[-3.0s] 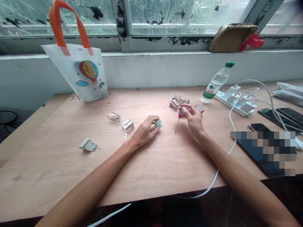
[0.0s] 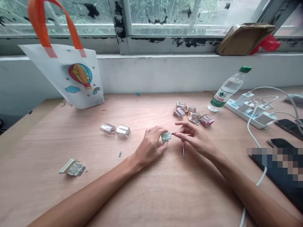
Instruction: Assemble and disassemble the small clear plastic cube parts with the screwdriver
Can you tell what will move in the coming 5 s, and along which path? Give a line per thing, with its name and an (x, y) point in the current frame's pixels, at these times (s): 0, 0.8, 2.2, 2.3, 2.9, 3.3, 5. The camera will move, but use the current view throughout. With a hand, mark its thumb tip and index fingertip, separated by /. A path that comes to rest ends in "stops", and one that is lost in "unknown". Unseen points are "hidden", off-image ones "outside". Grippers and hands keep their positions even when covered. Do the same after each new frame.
mint green sharpener body: (166, 137) (166, 137) (169, 142) (169, 142) (166, 134) (167, 148) (185, 180)
small metal blade: (173, 134) (174, 138) (172, 141) (172, 141) (168, 134) hidden hidden
left hand: (167, 142)/(170, 134) (166, 141)/(169, 134) (170, 145)/(174, 139) (170, 145)/(175, 139) (171, 144)/(167, 131) (174, 161)/(170, 144) (185, 192)/(191, 181)
right hand: (175, 135)/(174, 126) (179, 140)/(177, 139) (174, 141)/(172, 133) (174, 141)/(172, 134) (177, 140)/(174, 130) (172, 129)/(168, 125) (143, 149)/(144, 150)

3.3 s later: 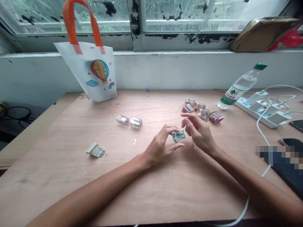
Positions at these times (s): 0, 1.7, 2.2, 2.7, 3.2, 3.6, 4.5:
mint green sharpener body: (178, 136) (195, 162) (190, 129) (187, 127) (180, 123) (183, 126) (183, 129)
left hand: (184, 147)/(182, 132) (194, 173)/(201, 161) (193, 138)/(193, 124) (191, 136)/(187, 122) (186, 131)/(181, 118) (186, 135)/(183, 121) (189, 137)/(189, 123)
right hand: (184, 120)/(179, 117) (154, 139)/(155, 139) (193, 127)/(191, 130) (260, 165)/(257, 163) (195, 121)/(191, 120) (191, 127)/(189, 125) (189, 129)/(187, 128)

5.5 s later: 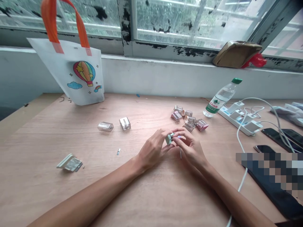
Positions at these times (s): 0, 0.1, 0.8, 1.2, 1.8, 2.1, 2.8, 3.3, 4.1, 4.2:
small red-handled screwdriver: (180, 145) (180, 145) (180, 145) (180, 145) (180, 145) (180, 145) (180, 145) (180, 145) (195, 129) (196, 130)
left hand: (174, 146)/(176, 134) (174, 146)/(176, 134) (174, 145)/(176, 134) (174, 144)/(175, 134) (173, 143)/(176, 134) (173, 143)/(176, 134) (174, 144)/(178, 135) (174, 143)/(172, 131) (172, 143)/(170, 133) (173, 144)/(170, 134)
right hand: (174, 138)/(173, 139) (174, 138)/(173, 139) (175, 138)/(173, 138) (178, 137)/(177, 137) (177, 137)/(174, 137) (176, 137)/(174, 136) (176, 137)/(175, 138) (177, 134)/(177, 130) (194, 128)/(194, 126) (194, 128)/(195, 125)

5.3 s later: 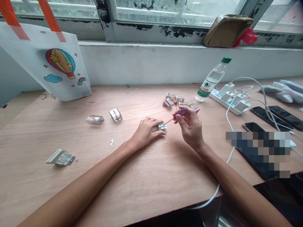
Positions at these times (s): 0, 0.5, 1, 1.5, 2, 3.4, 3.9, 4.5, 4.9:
right hand: (177, 117)/(179, 107) (177, 115)/(180, 102) (179, 116)/(176, 104) (175, 116)/(177, 107) (175, 114)/(177, 106) (182, 111)/(181, 102) (181, 113)/(182, 108) (184, 112)/(184, 106) (182, 113)/(185, 104)

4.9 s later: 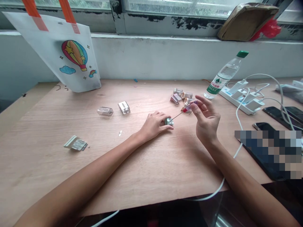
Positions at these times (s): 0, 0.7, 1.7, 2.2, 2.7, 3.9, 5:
small red-handled screwdriver: (183, 110) (196, 117) (151, 106) stops
mint green sharpener body: (169, 122) (167, 122) (98, 112) (82, 105) (128, 120) (144, 129) (142, 128)
clear plastic cover: (105, 112) (105, 112) hidden hidden (147, 122) (160, 119) (153, 123)
clear plastic cover: (124, 108) (124, 108) (119, 109) (133, 107) stops
left hand: (174, 129)/(172, 121) (172, 129)/(170, 119) (109, 110)/(111, 107) (91, 108)/(89, 99) (132, 124)/(131, 115) (145, 132)/(144, 124) (145, 134)/(141, 124)
right hand: (192, 106)/(195, 98) (199, 104)/(195, 101) (123, 114)/(123, 105) (100, 119)/(91, 114) (151, 116)/(146, 116) (158, 128)/(156, 109) (153, 128)/(151, 116)

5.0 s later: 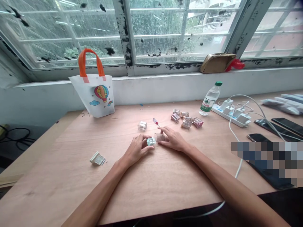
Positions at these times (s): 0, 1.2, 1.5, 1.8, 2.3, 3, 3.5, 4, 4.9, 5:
mint green sharpener body: (151, 142) (152, 143) (151, 142) (163, 135) (177, 124) stops
clear plastic cover: (159, 137) (155, 143) (155, 142) (168, 134) (180, 124) stops
pale cream sharpener body: (98, 159) (98, 159) (98, 159) (98, 159) (98, 159) (102, 151) (146, 131) (153, 134) (158, 138) (158, 139)
small metal blade: (132, 150) (132, 150) (132, 150) (132, 150) (132, 150) hidden hidden (162, 140) (161, 137) (161, 137)
left hand: (154, 147)/(150, 139) (155, 152)/(153, 138) (155, 150)/(152, 135) (154, 147)/(151, 131) (129, 132)/(128, 129) (103, 153)/(103, 143) (149, 133)/(146, 126) (157, 137)/(155, 130) (162, 140)/(159, 135) (161, 139)/(159, 136)
right hand: (160, 143)/(157, 132) (155, 149)/(150, 136) (154, 148)/(148, 139) (166, 139)/(163, 133) (163, 137)/(159, 130) (125, 151)/(122, 152) (160, 142)/(156, 144) (162, 142)/(160, 139) (163, 136)/(164, 139) (162, 136)/(164, 140)

